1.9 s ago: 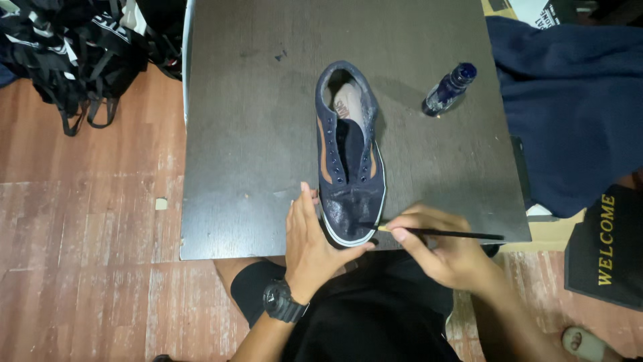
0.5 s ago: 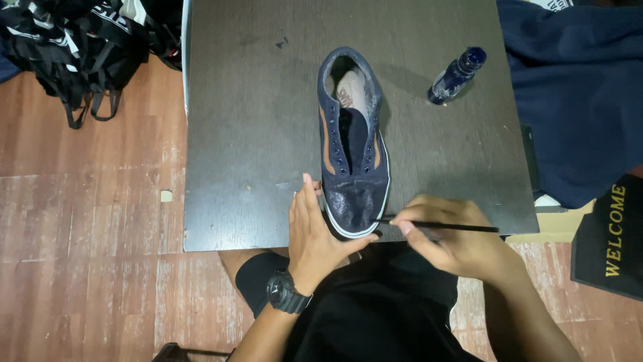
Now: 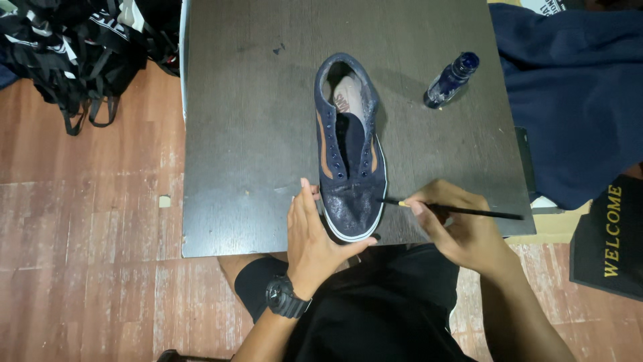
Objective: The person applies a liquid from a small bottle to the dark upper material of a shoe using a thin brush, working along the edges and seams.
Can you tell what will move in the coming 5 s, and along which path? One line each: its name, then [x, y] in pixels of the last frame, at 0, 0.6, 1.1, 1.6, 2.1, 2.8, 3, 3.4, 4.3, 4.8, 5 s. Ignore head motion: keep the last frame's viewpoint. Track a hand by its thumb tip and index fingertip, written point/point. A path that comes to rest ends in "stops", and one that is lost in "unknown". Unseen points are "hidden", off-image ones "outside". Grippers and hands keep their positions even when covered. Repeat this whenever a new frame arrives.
thin black paintbrush: [449, 209] [447, 204] [446, 190] [453, 190] [454, 195] [442, 206] [456, 208] [458, 201] [450, 208] [444, 219] [449, 207]
right hand: [412, 205]/[401, 209] [411, 197]/[401, 200] [415, 188]/[407, 188] [420, 189]/[411, 189] [426, 189]/[416, 188] [407, 202]/[395, 199] [416, 204]/[405, 206] [423, 199]/[413, 202] [422, 207]/[408, 207] [418, 216]/[401, 217] [423, 199]/[410, 192]

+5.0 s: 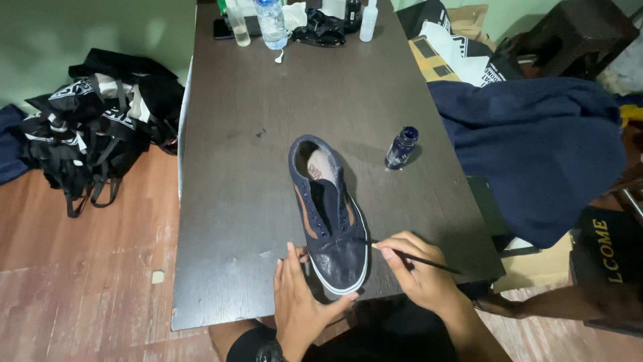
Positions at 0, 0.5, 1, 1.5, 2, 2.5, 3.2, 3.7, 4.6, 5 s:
navy sneaker with brown stripes: [329, 214] [330, 214] [332, 222] [331, 227] [322, 250] [312, 252] stops
thin black paintbrush: [410, 256] [423, 246] [432, 242] [422, 259] [436, 260] [395, 296] [391, 323] [357, 308] [390, 332] [375, 344]
left hand: [357, 295]/[288, 245] [257, 164]/[258, 146] [216, 156]/[244, 143] [279, 316]/[259, 280] [358, 343]/[266, 327] [297, 337]/[209, 320] [207, 157]/[175, 146] [209, 164]/[184, 154] [208, 167]/[194, 162] [208, 166]/[195, 163]
right hand: [386, 252]/[376, 247] [416, 242]/[407, 236] [441, 246]/[430, 231] [418, 261]/[424, 224] [461, 279]/[446, 240] [372, 287]/[363, 288] [352, 304]/[351, 312] [342, 300]/[335, 311] [357, 317]/[352, 314] [342, 326]/[338, 323]

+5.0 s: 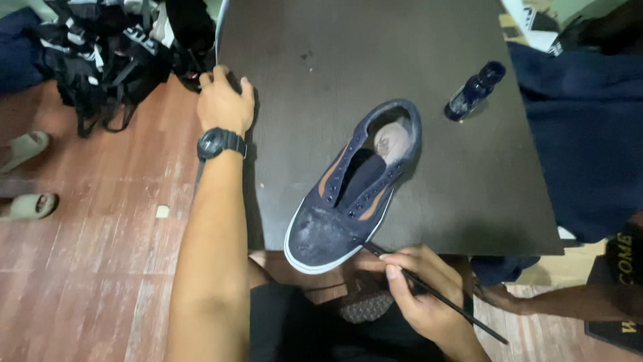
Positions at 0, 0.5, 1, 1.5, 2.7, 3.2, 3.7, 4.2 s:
thin black paintbrush: [430, 291] [442, 288] [420, 285] [452, 283] [444, 285] [415, 302] [424, 295] [442, 290]
right hand: [390, 265]/[384, 263] [399, 265]/[390, 265] [380, 267]/[374, 265] [413, 254]/[405, 251] [399, 265]/[389, 263] [372, 275]/[363, 269] [387, 270]/[381, 266] [404, 259]/[397, 259]

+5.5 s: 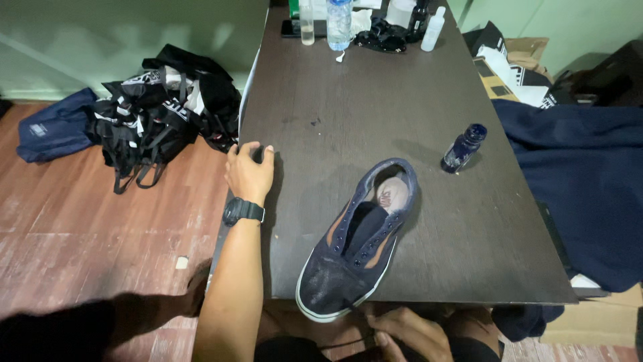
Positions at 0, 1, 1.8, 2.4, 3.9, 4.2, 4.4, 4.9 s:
thin black paintbrush: [400, 343] [411, 334] [421, 337] [453, 326] [434, 267] [440, 268] [441, 272] [443, 279]
left hand: [268, 149]/[258, 145] [268, 149]/[259, 145] [268, 148]/[259, 144] [306, 290]/[281, 225] outside/[369, 359] unknown
right hand: [377, 326]/[364, 325] [386, 317]/[375, 317] [387, 316]/[377, 310] [408, 309]/[397, 303] [405, 275]/[394, 278] [412, 275]/[397, 272] [401, 270]/[397, 267] [393, 283]/[392, 283]

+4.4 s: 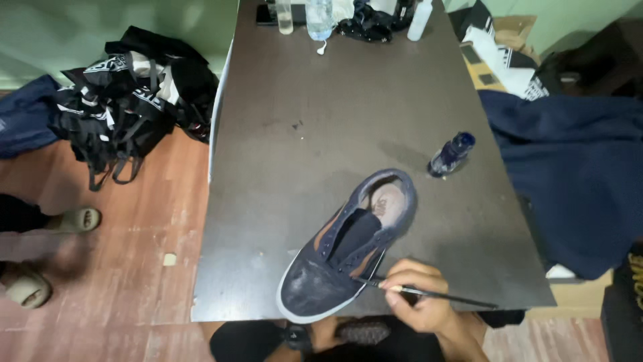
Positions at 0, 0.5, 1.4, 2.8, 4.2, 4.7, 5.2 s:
thin black paintbrush: [425, 293] [427, 297] [410, 329] [425, 331] [415, 351] [418, 342] [404, 342]
left hand: [369, 360]/[377, 336] outside/[264, 263] [324, 331]/[281, 247] [328, 331]/[283, 253] [327, 327]/[289, 249] stops
right hand: [386, 291]/[382, 287] [378, 301]/[377, 300] [359, 312]/[357, 312] [367, 313]/[366, 318] [358, 324]/[357, 318] [361, 316]/[360, 310] [345, 312]/[344, 308]

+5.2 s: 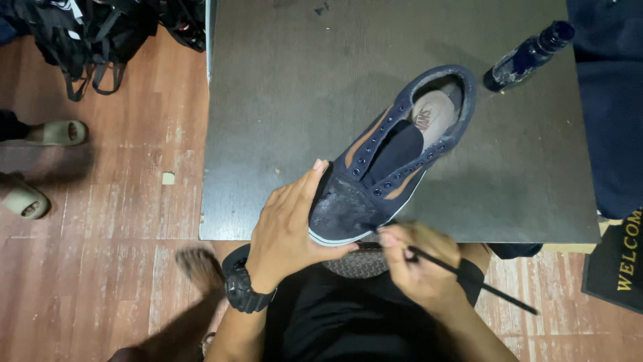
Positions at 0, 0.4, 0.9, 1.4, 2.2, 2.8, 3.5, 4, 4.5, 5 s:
thin black paintbrush: [452, 269] [475, 255] [485, 271] [485, 265] [465, 273] [465, 269] [456, 265] [448, 279] [489, 258] [483, 269]
right hand: [383, 236]/[380, 232] [407, 226]/[405, 223] [415, 232]/[411, 230] [428, 226]/[425, 221] [410, 230]/[405, 226] [409, 234]/[404, 226] [391, 240]/[391, 231] [384, 249]/[382, 238] [427, 228]/[424, 231] [426, 234]/[418, 231]

